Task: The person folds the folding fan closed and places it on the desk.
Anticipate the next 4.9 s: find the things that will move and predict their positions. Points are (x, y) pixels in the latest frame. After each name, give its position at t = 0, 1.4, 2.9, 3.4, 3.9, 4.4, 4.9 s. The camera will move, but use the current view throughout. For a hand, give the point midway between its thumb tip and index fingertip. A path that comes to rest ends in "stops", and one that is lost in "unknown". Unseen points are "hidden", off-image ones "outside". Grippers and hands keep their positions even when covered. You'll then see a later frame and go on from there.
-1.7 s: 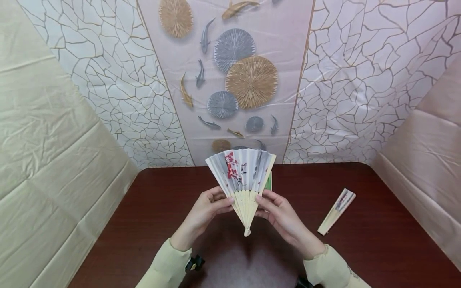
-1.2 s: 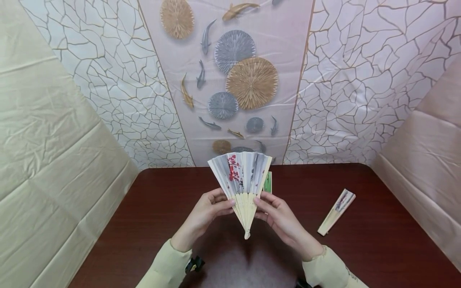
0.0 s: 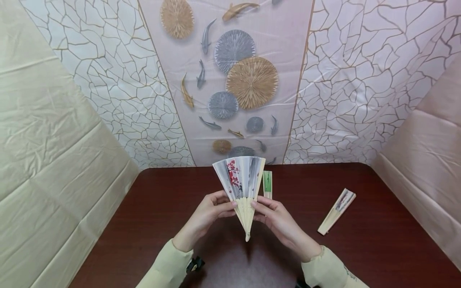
right hand: (252, 200) (251, 203) (252, 205) (248, 209) stops

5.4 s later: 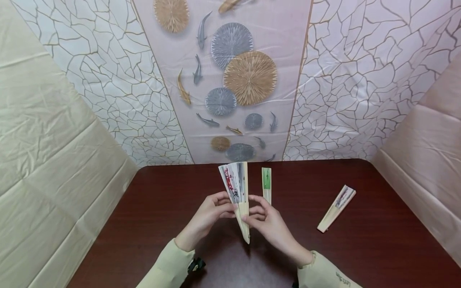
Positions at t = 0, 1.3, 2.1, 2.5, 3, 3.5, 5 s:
folding fan with red blossom print: (240, 198) (236, 200) (231, 200) (222, 192) (208, 186) (193, 187) (181, 200)
left hand: (242, 201) (241, 201) (235, 196) (225, 188) (202, 174) (177, 166) (159, 182)
right hand: (248, 206) (243, 209) (241, 217) (236, 222) (226, 215) (216, 212) (213, 215)

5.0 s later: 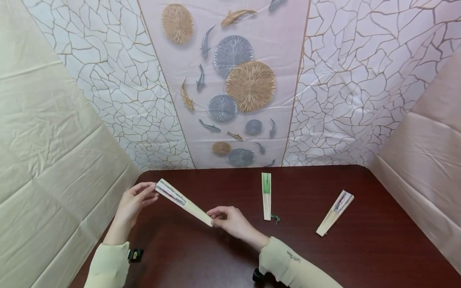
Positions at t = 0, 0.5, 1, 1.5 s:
folding fan with red blossom print: (183, 202) (186, 214) (190, 222) (190, 224)
left hand: (162, 185) (164, 197) (169, 207) (170, 213)
right hand: (214, 218) (216, 227) (218, 232) (219, 232)

